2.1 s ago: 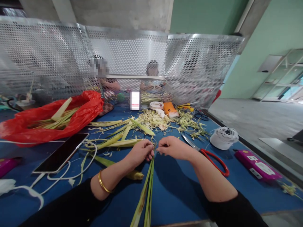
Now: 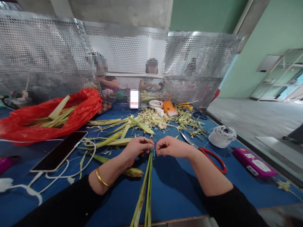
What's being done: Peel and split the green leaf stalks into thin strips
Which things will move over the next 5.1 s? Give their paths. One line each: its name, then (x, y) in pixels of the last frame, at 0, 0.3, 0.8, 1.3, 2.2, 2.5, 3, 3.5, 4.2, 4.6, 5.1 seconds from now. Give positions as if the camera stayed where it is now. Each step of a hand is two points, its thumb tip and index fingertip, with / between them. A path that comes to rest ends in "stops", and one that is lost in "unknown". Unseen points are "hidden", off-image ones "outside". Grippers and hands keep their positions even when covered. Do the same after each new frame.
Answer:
bundle of green leaf strips: (147, 183) (147, 183) (148, 182) (147, 182) (148, 175) (149, 175) (151, 182) (149, 179) (151, 180) (151, 181) (148, 181)
left hand: (155, 147)/(153, 145) (153, 148)/(153, 148) (148, 146)/(152, 147) (150, 145)/(151, 147) (147, 141)/(145, 144) (150, 136)/(147, 139) (153, 143)/(151, 146) (153, 142)/(150, 143) (155, 146)/(155, 150) (155, 143)/(154, 148) (154, 144)/(151, 144)
right hand: (158, 152)/(158, 154) (157, 145)/(152, 142) (154, 149)/(152, 149) (153, 147)/(154, 148) (155, 147)/(154, 147) (156, 145)/(156, 145) (158, 150)/(157, 149) (156, 144)/(156, 145) (154, 141)/(152, 141) (154, 145)/(156, 146) (154, 150)/(157, 153)

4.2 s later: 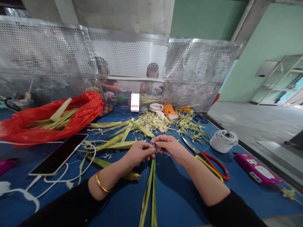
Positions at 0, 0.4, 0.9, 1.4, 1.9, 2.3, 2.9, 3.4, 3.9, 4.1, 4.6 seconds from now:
bundle of green leaf strips: (152, 185) (151, 186) (149, 187) (149, 185) (150, 187) (151, 186) (150, 186) (149, 185) (148, 182) (148, 182) (148, 179)
left hand: (156, 150)/(156, 154) (156, 147)/(154, 152) (155, 148)/(152, 148) (152, 150)/(153, 151) (151, 146)/(149, 148) (151, 146)/(151, 149) (151, 146)/(153, 149) (145, 141)/(145, 145) (150, 140)/(147, 144) (150, 141)/(148, 145) (151, 143)/(149, 145)
right hand: (155, 145)/(153, 144) (155, 149)/(156, 150) (155, 154)/(157, 157) (158, 150)/(152, 149) (155, 152)/(150, 151) (153, 151)/(154, 152) (154, 150)/(155, 152) (170, 159)/(166, 163) (158, 142)/(161, 147) (157, 136)/(159, 142) (155, 139)/(157, 143)

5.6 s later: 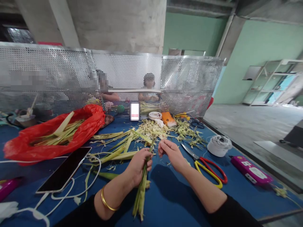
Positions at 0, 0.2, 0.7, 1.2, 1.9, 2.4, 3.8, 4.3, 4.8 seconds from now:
bundle of green leaf strips: (143, 180) (139, 178) (137, 177) (137, 179) (137, 178) (137, 178) (139, 160) (153, 161) (155, 158)
scissors with red and yellow handles: (199, 160) (199, 160) (198, 161) (198, 162) (166, 185) (164, 178) (187, 170) stops
left hand: (155, 152)/(151, 152) (153, 147)/(151, 148) (152, 147)/(149, 155) (154, 149)/(151, 156) (150, 148)/(149, 158) (150, 152)/(149, 160) (136, 135)/(140, 132) (141, 141)/(144, 133) (147, 143)/(149, 143)
right hand: (159, 142)/(160, 150) (156, 150)/(158, 158) (201, 168)/(202, 163) (206, 177)/(202, 155) (184, 174)/(158, 183) (173, 167)/(153, 176) (137, 163)/(142, 170) (147, 150)/(150, 160) (152, 147)/(150, 159)

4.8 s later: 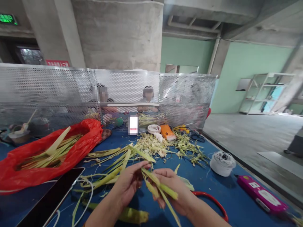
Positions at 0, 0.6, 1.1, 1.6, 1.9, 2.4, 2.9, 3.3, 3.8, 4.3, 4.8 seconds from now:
bundle of green leaf strips: (155, 183) (153, 164) (144, 160) (150, 165) (153, 171) (149, 167) (148, 172) (154, 174) (151, 177) (152, 171) (150, 167)
left hand: (146, 164)/(148, 164) (157, 173)/(158, 176) (144, 161)/(145, 163) (151, 167)/(153, 177) (157, 175)/(158, 178) (151, 168)/(152, 171) (150, 167)/(153, 168) (160, 174)/(162, 179) (160, 175)/(158, 189) (154, 166)/(156, 178) (151, 164)/(155, 165)
right hand: (152, 171)/(149, 185) (162, 160)/(156, 164) (155, 177)/(156, 184) (170, 159)/(166, 162) (169, 163)/(166, 166) (154, 175)/(150, 178) (159, 170)/(154, 171) (156, 168)/(159, 171) (154, 173)/(149, 175) (158, 166)/(158, 173) (161, 164)/(162, 172)

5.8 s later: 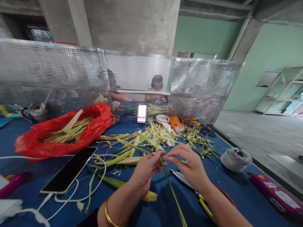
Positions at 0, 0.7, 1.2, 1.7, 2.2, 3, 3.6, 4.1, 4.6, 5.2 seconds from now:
bundle of green leaf strips: (160, 158) (169, 168) (169, 166) (176, 171) (161, 164) (161, 161) (157, 167) (171, 177) (158, 171) (155, 164)
left hand: (162, 152)/(165, 153) (175, 166)/(176, 171) (174, 168)/(177, 168) (178, 170)/(185, 177) (159, 148)/(161, 148) (159, 153)/(160, 150) (158, 152)/(159, 150) (184, 184)/(187, 193) (164, 157)/(165, 162) (162, 154)/(162, 154)
right hand: (169, 157)/(168, 158) (169, 155)/(174, 161) (172, 152)/(172, 157) (175, 153)/(173, 157) (165, 163)/(169, 170) (171, 160)/(168, 160) (159, 182)/(158, 185) (165, 168)/(166, 170) (163, 186)/(162, 192) (158, 179)/(155, 179)

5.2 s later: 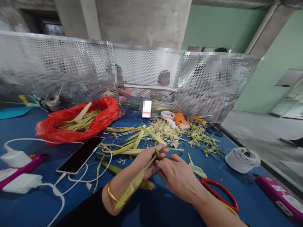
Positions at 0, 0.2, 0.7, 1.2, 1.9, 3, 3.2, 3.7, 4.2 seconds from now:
bundle of green leaf strips: (158, 155) (159, 156) (165, 155) (165, 154) (161, 152) (170, 151) (167, 148) (167, 146) (164, 145)
left hand: (164, 147)/(165, 147) (165, 147)/(166, 147) (166, 146)/(168, 147) (164, 145)/(167, 145) (164, 146)/(166, 146) (178, 156)/(172, 150) (173, 150)/(169, 144) (170, 149)/(165, 144) (166, 146)/(160, 141)
right hand: (160, 169)/(157, 169) (161, 170)/(153, 164) (174, 151)/(173, 154) (166, 152)/(169, 160) (169, 160)/(165, 160) (174, 148)/(177, 153) (175, 152)/(174, 154) (175, 157)/(170, 154) (180, 146)/(184, 161)

